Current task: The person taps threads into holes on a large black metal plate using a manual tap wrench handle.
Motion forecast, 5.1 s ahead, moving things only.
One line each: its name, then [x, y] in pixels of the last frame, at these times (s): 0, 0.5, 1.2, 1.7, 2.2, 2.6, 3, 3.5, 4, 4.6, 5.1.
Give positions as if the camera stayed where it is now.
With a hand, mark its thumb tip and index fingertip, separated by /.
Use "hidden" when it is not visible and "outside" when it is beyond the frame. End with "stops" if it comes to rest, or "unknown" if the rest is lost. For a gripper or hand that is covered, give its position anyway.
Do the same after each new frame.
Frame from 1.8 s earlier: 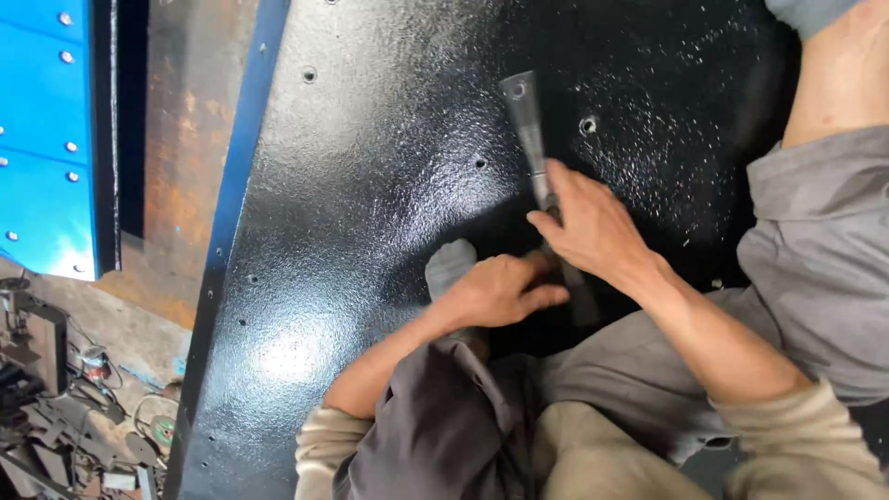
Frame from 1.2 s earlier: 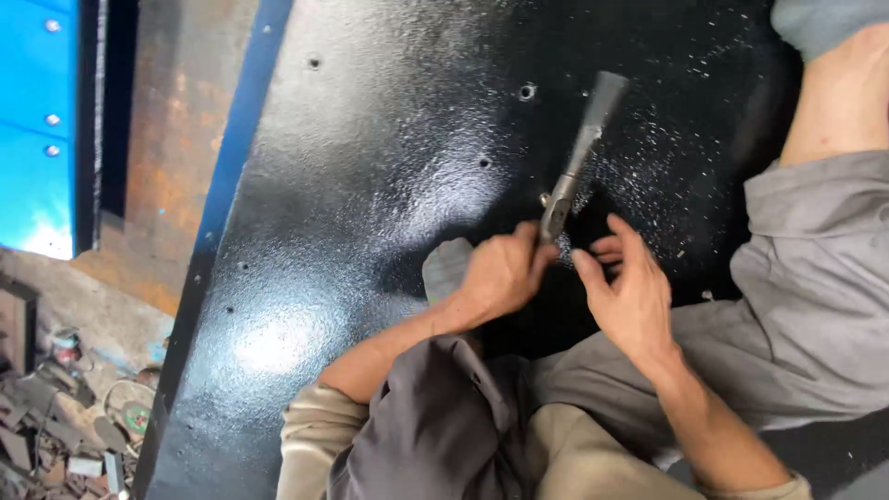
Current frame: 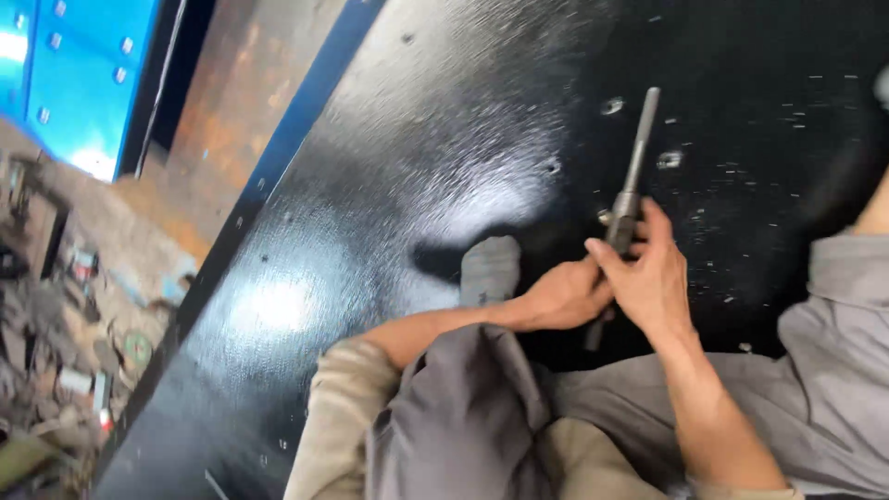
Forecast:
steel tap wrench with tap: [621, 226] [613, 236] [632, 251] [627, 215] [643, 217] [641, 222] [629, 211] [734, 287] outside [856, 137] [811, 149]
left hand: [618, 287]/[607, 281] [608, 284]/[602, 228] [606, 330]/[620, 299] [603, 239]/[614, 197] [604, 228]/[624, 206] [608, 226]/[625, 200] [601, 225]/[616, 204] [599, 249]/[628, 197] [361, 12]/outside [469, 74]/[441, 21] [561, 153]/[562, 115]
right hand: [602, 246]/[648, 204] [624, 280]/[591, 254] [630, 279]/[600, 246] [606, 231]/[633, 182] [630, 238]/[603, 208] [635, 248]/[603, 214] [615, 217]/[650, 178] [708, 293]/[732, 272] outside [830, 121]/[859, 120] [791, 163]/[796, 143]

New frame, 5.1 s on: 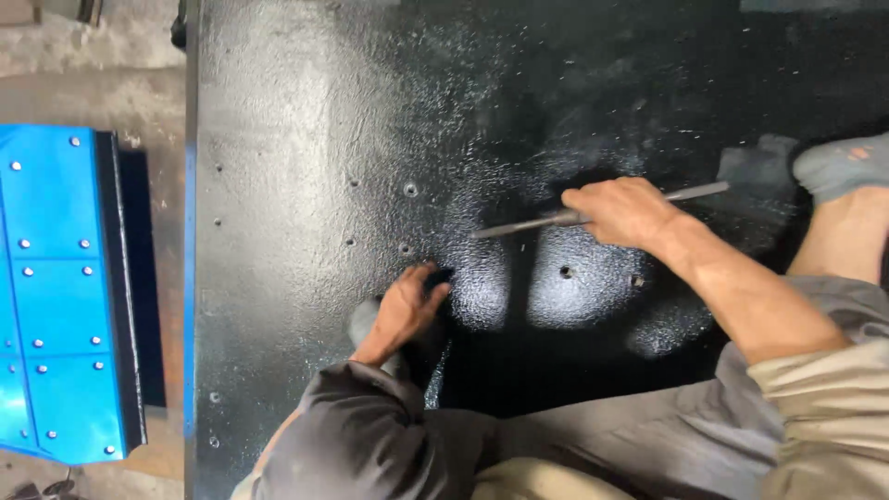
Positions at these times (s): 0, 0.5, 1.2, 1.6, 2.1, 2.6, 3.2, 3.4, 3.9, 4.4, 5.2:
steel tap wrench with tap: [594, 211] [592, 197] [596, 232] [595, 227] [593, 242] [584, 227] [585, 259] [580, 266] [611, 263] [613, 234] [590, 246]
left hand: [448, 285]/[437, 261] [567, 248]/[561, 204] [565, 241]/[572, 229] [539, 236]/[539, 217] [490, 224]/[507, 222] [593, 310]/[604, 291] [619, 332]/[625, 337] [598, 344]/[604, 347] [508, 253]/[516, 250] [628, 229]/[602, 214] [601, 258]/[578, 214]
right hand: [592, 224]/[582, 212] [580, 203]/[594, 194] [615, 259]/[566, 224] [588, 236]/[581, 231] [585, 245]/[585, 240] [574, 227]/[589, 219] [592, 270]/[555, 242] [581, 271]/[571, 267] [604, 272]/[603, 254] [591, 243]/[600, 245] [605, 218]/[591, 205]

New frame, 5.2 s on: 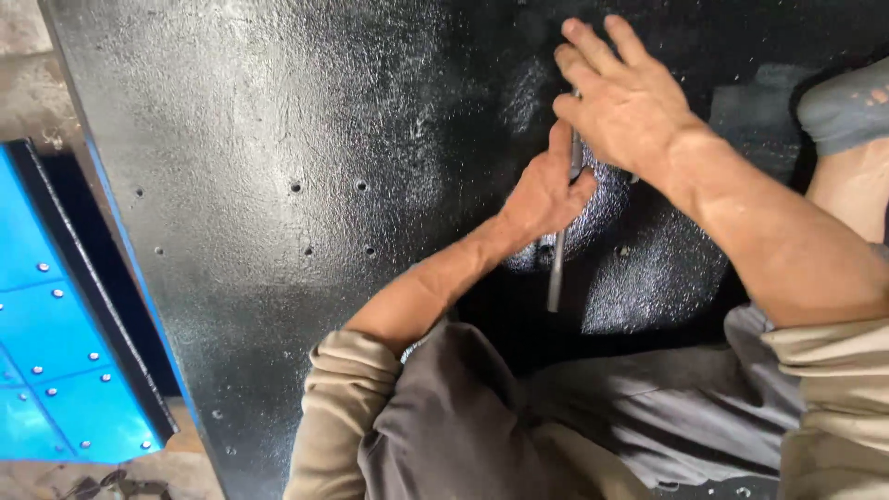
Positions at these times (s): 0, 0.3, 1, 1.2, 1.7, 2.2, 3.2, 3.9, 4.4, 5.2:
steel tap wrench with tap: [574, 156] [553, 134] [552, 92] [552, 68] [590, 101] [512, 117] [531, 109] [588, 94] [610, 115] [551, 57]
left hand: [586, 168]/[560, 113] [554, 174]/[556, 98] [600, 67]/outside [588, 50]/outside [567, 118]/[581, 79] [508, 126]/[474, 55] [513, 98]/[583, 44] [603, 123]/[590, 28] [554, 140]/[621, 86] [582, 67]/[539, 29]
right hand: [595, 121]/[578, 104] [589, 104]/[595, 99] [555, 181]/[575, 185] [502, 186]/[510, 174] [604, 112]/[607, 62] [530, 173]/[551, 184] [586, 140]/[611, 150] [569, 185]/[566, 183] [630, 134]/[656, 103] [546, 126]/[539, 133]

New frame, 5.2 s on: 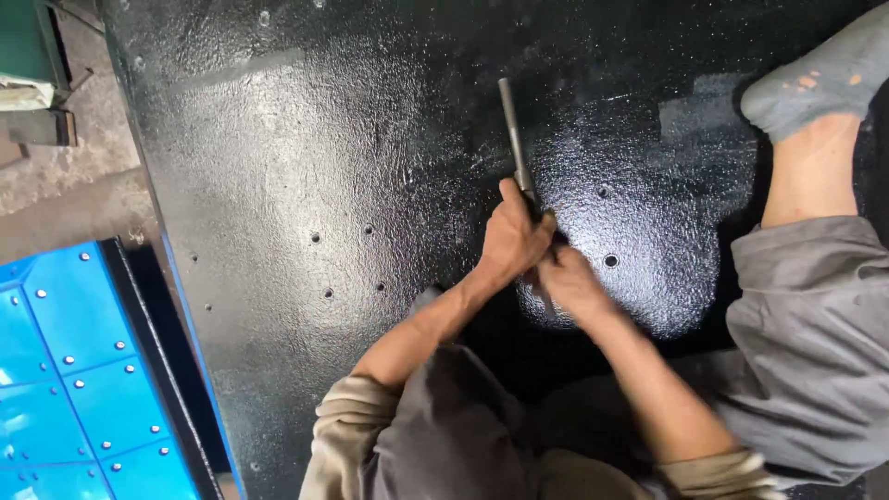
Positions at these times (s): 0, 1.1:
steel tap wrench with tap: [532, 206] [497, 252]
left hand: [551, 210]/[518, 190] [491, 244]/[505, 239]
right hand: [538, 251]/[537, 257] [531, 283]/[557, 286]

